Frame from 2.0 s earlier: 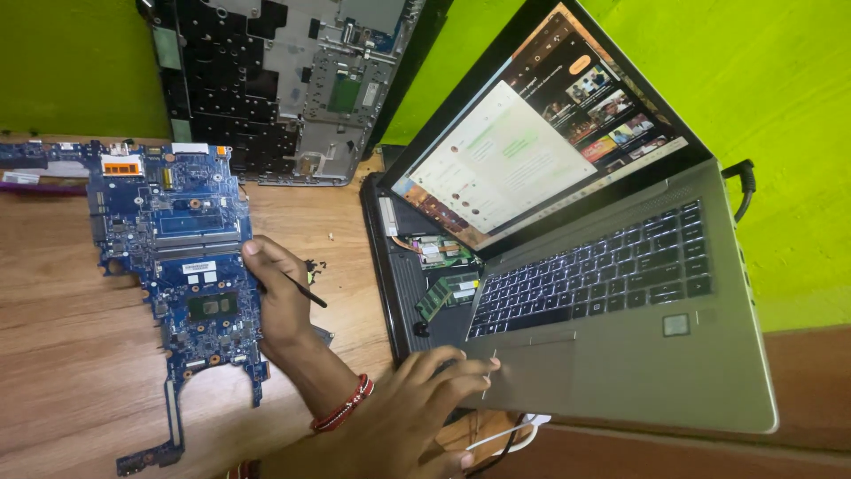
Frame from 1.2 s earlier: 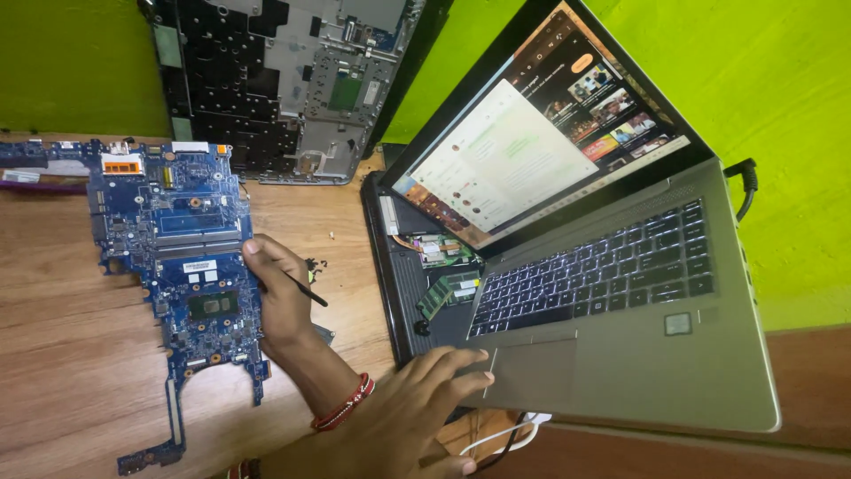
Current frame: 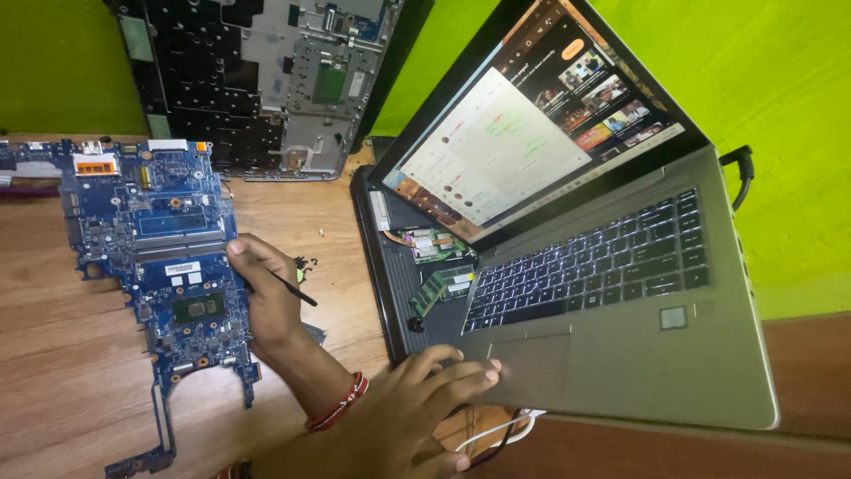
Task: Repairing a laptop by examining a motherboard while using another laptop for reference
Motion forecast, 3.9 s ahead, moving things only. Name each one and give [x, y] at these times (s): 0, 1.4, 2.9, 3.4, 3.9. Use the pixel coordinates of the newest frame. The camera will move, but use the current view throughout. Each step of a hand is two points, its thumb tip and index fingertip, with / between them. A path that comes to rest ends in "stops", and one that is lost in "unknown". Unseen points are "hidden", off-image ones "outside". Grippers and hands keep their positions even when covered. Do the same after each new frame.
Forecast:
left hand: [474, 461]/[493, 376] [471, 465]/[492, 379] [433, 385]/[444, 360] stops
right hand: [232, 241]/[238, 277] [230, 244]/[225, 268] [226, 246]/[216, 248] [234, 235]/[220, 249] [234, 233]/[219, 242]

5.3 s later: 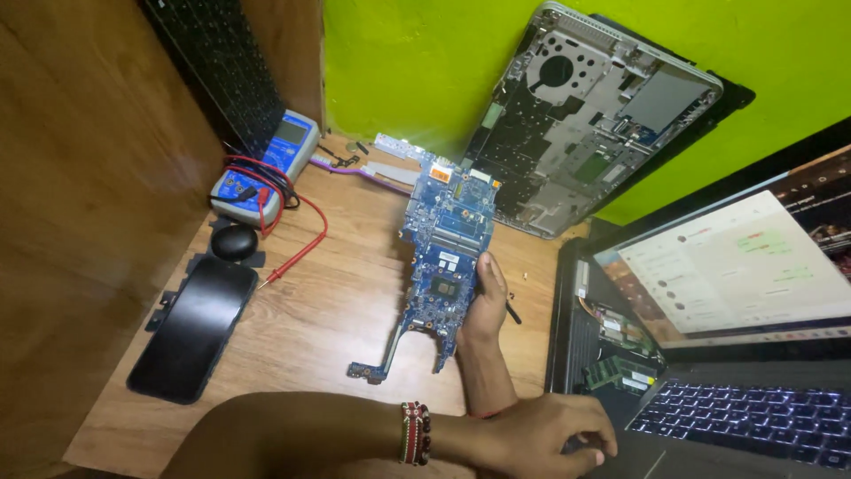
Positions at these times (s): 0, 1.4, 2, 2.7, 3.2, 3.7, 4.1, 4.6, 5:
right hand: [481, 256]/[465, 249] [471, 258]/[457, 253] [472, 257]/[466, 274] [472, 257]/[459, 260] [470, 258]/[460, 264] [474, 256]/[466, 273] [471, 257]/[460, 261] stops

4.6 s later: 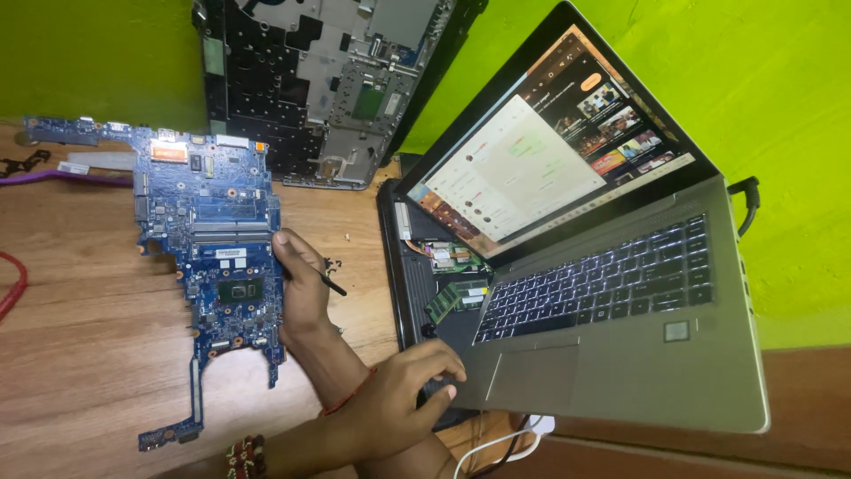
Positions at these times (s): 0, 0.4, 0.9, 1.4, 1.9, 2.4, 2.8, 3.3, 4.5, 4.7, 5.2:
right hand: [274, 236]/[261, 248] [274, 236]/[262, 246] [275, 235]/[265, 248] [277, 234]/[280, 256] [273, 230]/[263, 246] [272, 233]/[263, 249] [272, 234]/[260, 246] [271, 233]/[263, 252] [272, 236]/[252, 236] [273, 237]/[262, 249] [273, 236]/[264, 254]

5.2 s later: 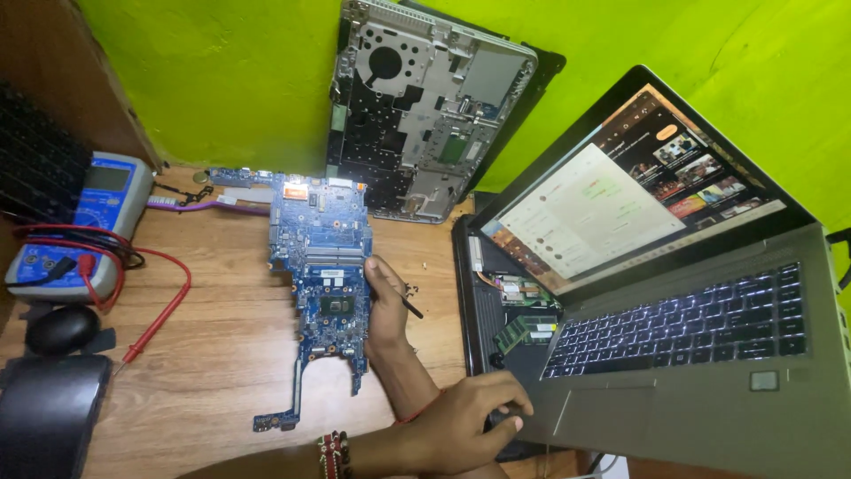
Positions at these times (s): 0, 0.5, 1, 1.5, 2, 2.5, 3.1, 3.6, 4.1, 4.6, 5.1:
thin black tool: [410, 306] [409, 305] [407, 304] [407, 305] [404, 304] [404, 303] [394, 303] stops
left hand: [518, 419]/[530, 416] [517, 419]/[529, 414] [517, 419]/[529, 415] [515, 418]/[528, 415] [516, 419]/[531, 415] [515, 419]/[529, 417] [510, 404]/[524, 393] [493, 397]/[511, 338] [497, 390]/[499, 316] [489, 391]/[496, 351] [491, 404]/[493, 345]

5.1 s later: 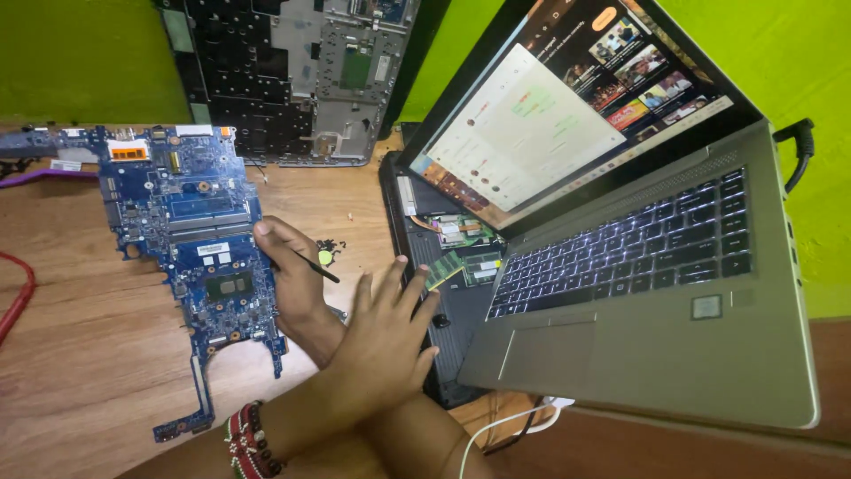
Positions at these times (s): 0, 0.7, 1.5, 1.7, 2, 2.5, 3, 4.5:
green RAM stick: [441, 270] [422, 249] stops
small black plastic piece: [440, 321] [440, 321] [440, 321] [440, 321] [440, 321] [441, 318] [436, 302] [411, 284]
left hand: [440, 351]/[437, 291] [439, 343]/[424, 266] [440, 344]/[435, 285] [438, 346]/[430, 317] [442, 353]/[435, 322] [443, 364]/[444, 338] [440, 353]/[451, 297] [442, 350]/[449, 282]

